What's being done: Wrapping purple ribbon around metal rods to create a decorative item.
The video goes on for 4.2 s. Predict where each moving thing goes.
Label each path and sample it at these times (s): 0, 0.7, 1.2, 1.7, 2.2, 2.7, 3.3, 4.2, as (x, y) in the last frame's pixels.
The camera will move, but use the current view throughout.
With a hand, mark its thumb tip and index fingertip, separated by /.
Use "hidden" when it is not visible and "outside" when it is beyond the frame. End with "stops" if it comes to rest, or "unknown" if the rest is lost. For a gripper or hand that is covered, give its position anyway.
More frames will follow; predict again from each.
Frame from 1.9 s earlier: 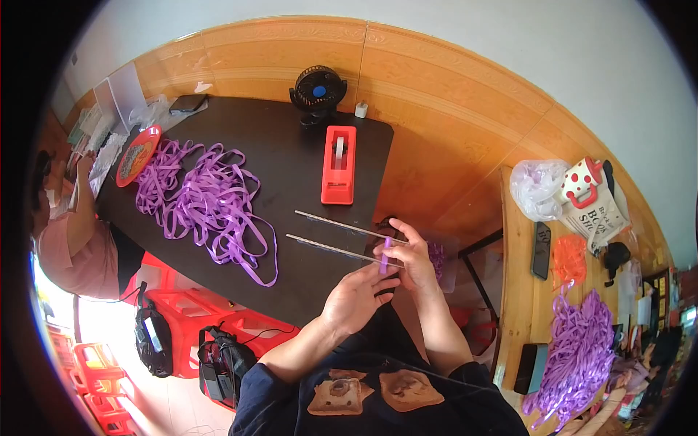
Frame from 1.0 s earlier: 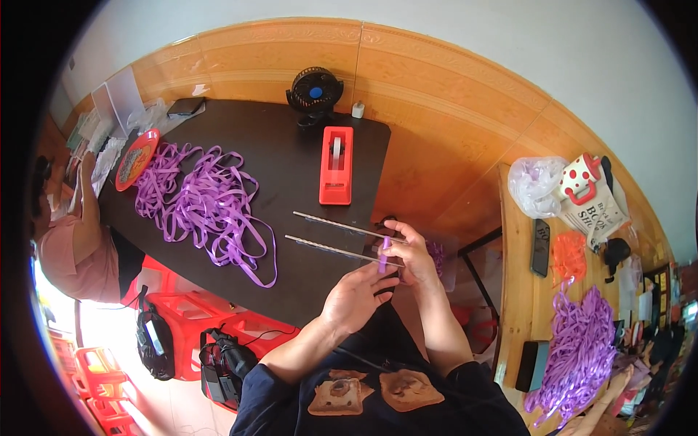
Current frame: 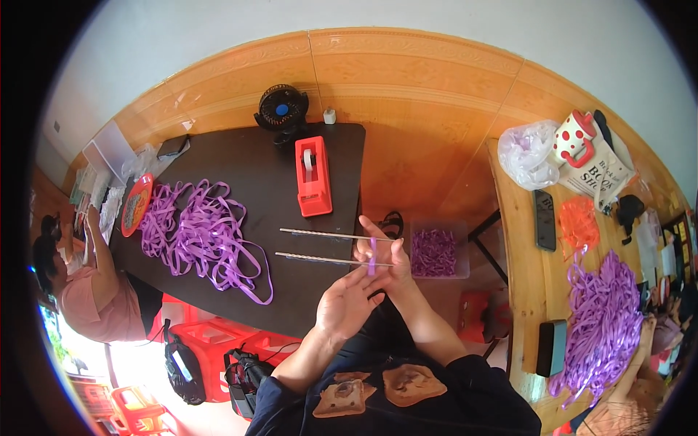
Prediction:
purple ribbon loop: (262, 269) (262, 269) (262, 269) (262, 269) (262, 269) (264, 270) (326, 307) (434, 337)
left hand: (349, 275)/(376, 267) (350, 275)/(375, 267) (352, 274)/(374, 266) (352, 275)/(377, 267) (376, 278)/(388, 268) (279, 299)/(274, 292) (257, 277)/(259, 262) (238, 263)/(234, 250)
right hand: (405, 240)/(366, 220) (384, 252)/(368, 222) (380, 254)/(366, 223) (396, 252)/(372, 229) (381, 237)/(374, 223) (445, 237)/(447, 225) (377, 331)/(369, 331) (488, 343)/(480, 340)

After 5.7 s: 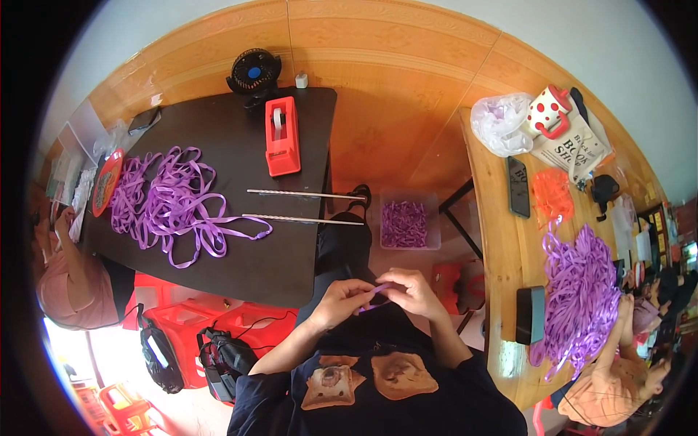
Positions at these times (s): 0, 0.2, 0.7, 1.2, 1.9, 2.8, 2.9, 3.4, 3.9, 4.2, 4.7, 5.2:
purple ribbon loop: (376, 294) (373, 299) (377, 255) (360, 206) (352, 227) (342, 260) (342, 260) (344, 261) (344, 257) (345, 264) (348, 253) (348, 271)
left hand: (371, 295)/(376, 295) (369, 296)/(375, 295) (371, 271)/(381, 270) (357, 229)/(365, 223) (356, 257)/(364, 253) (331, 304)/(340, 302) (329, 306)/(338, 303) (338, 319)/(338, 310) (344, 321)/(344, 319) (346, 284)/(348, 281) (348, 252)/(350, 249) (344, 219)/(347, 215)
right hand: (388, 291)/(380, 282) (386, 289)/(379, 283) (392, 245)/(386, 235) (371, 188)/(363, 182) (356, 236)/(355, 231) (348, 311)/(350, 315) (348, 312)/(350, 315) (345, 328)/(344, 330) stops

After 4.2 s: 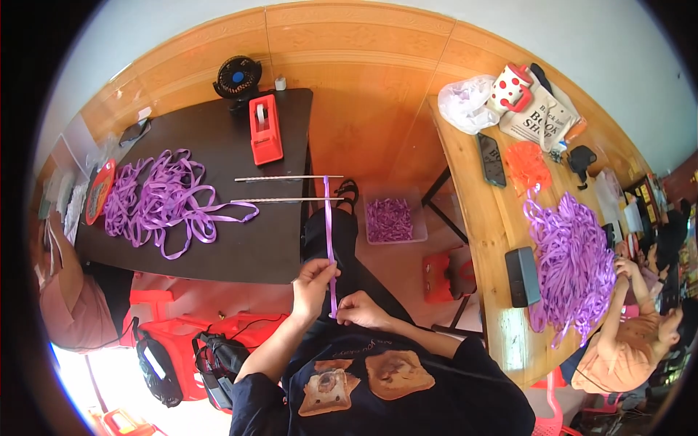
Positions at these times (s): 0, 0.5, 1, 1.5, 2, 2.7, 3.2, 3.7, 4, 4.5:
purple ribbon loop: (329, 246) (332, 235) (333, 253) (349, 237) (373, 250) (365, 255) (360, 272) (363, 268) (362, 262) (342, 199)
left hand: (333, 266)/(334, 264) (331, 234)/(333, 231) (324, 201)/(327, 199) (331, 194)/(331, 193) (367, 237)/(370, 235) (359, 250)/(363, 241) (359, 259)/(364, 266) (353, 258)/(362, 261) (356, 261)/(363, 263) (340, 207)/(345, 204)
right hand: (337, 315)/(338, 319) (337, 317)/(340, 320) (337, 317)/(338, 320) (375, 290)/(377, 287) (386, 250)/(388, 229) (374, 245)/(371, 242) (371, 256)/(371, 255) (380, 257)/(374, 244) (377, 238)/(368, 232) (350, 174)/(340, 165)

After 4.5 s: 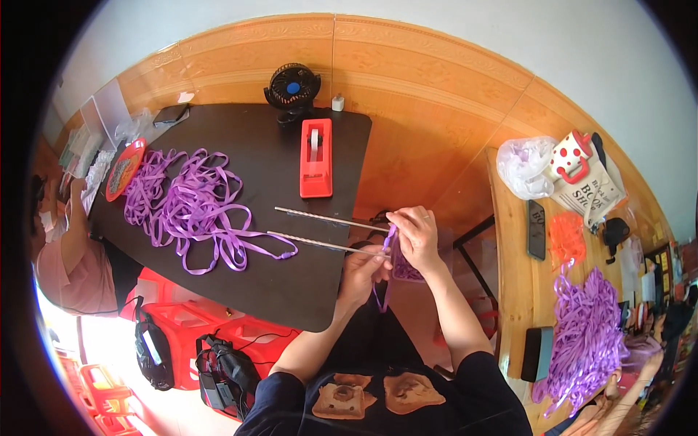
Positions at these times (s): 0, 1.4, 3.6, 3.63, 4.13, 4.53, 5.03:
purple ribbon loop: (387, 249) (360, 288) (361, 288) (362, 287) (368, 282) (378, 217) (375, 231)
left hand: (383, 256)/(389, 253) (341, 340)/(350, 345) (355, 337)/(349, 334) (354, 337)/(349, 334) (363, 304)/(373, 296) (371, 260)/(377, 250) (370, 238)/(369, 226)
right hand: (401, 224)/(393, 215) (354, 350)/(347, 352) (363, 311)/(359, 307) (362, 312)/(359, 308) (377, 260)/(376, 258) (379, 196)/(378, 199) (374, 223)/(372, 226)

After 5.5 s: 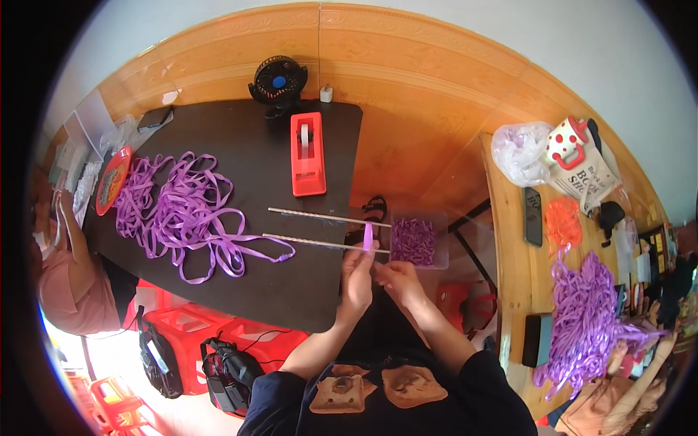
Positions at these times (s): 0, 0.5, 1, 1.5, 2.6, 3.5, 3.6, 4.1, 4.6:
purple ribbon loop: (369, 239) (368, 245) (369, 250) (366, 259) (365, 261) (371, 221) (370, 222) (368, 231) (363, 232)
left hand: (372, 249)/(377, 244) (370, 254)/(375, 249) (370, 253)/(376, 249) (371, 292)/(374, 284) (361, 312)/(368, 310) (369, 248)/(363, 233) (369, 241)/(362, 226) (372, 230)/(368, 213) (362, 231)/(366, 223)
right hand: (379, 266)/(377, 272) (367, 283)/(366, 274) (380, 304)/(379, 297) (368, 324)/(363, 308) (369, 289)/(364, 280) (366, 207)/(369, 213) (366, 208)/(369, 213) (370, 213)/(367, 217) (370, 250)/(367, 231)

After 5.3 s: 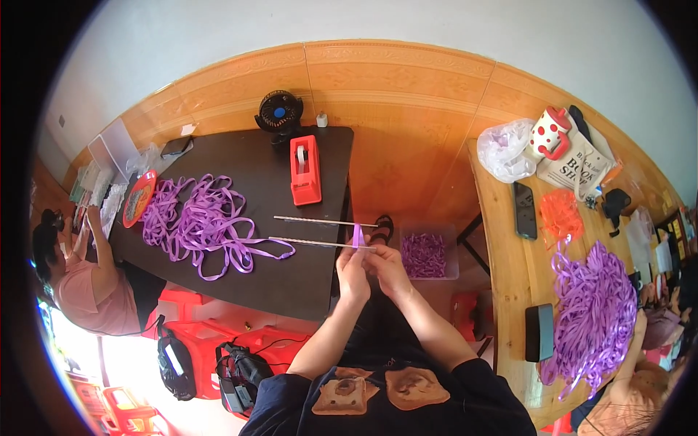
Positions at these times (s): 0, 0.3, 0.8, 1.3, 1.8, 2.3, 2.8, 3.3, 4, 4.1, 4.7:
piece of clear tape: hidden hidden hidden hidden hidden (314, 194) (341, 203) (363, 236) (361, 240) stops
left hand: (360, 246)/(364, 238) (347, 246)/(357, 250) (339, 241)/(357, 253) (333, 238)/(368, 247) (336, 237)/(370, 247) (338, 241)/(369, 243) (336, 241)/(369, 246) (334, 244)/(366, 249) stops
right hand: (365, 253)/(361, 253) (359, 253)/(354, 260) (359, 253)/(353, 258) (338, 187)/(339, 189) (307, 172)/(308, 177) (316, 198)/(319, 205) (350, 209)/(354, 211) (367, 238)/(370, 241) (359, 242)/(371, 241) (360, 242)/(372, 240) (362, 235)/(381, 241)

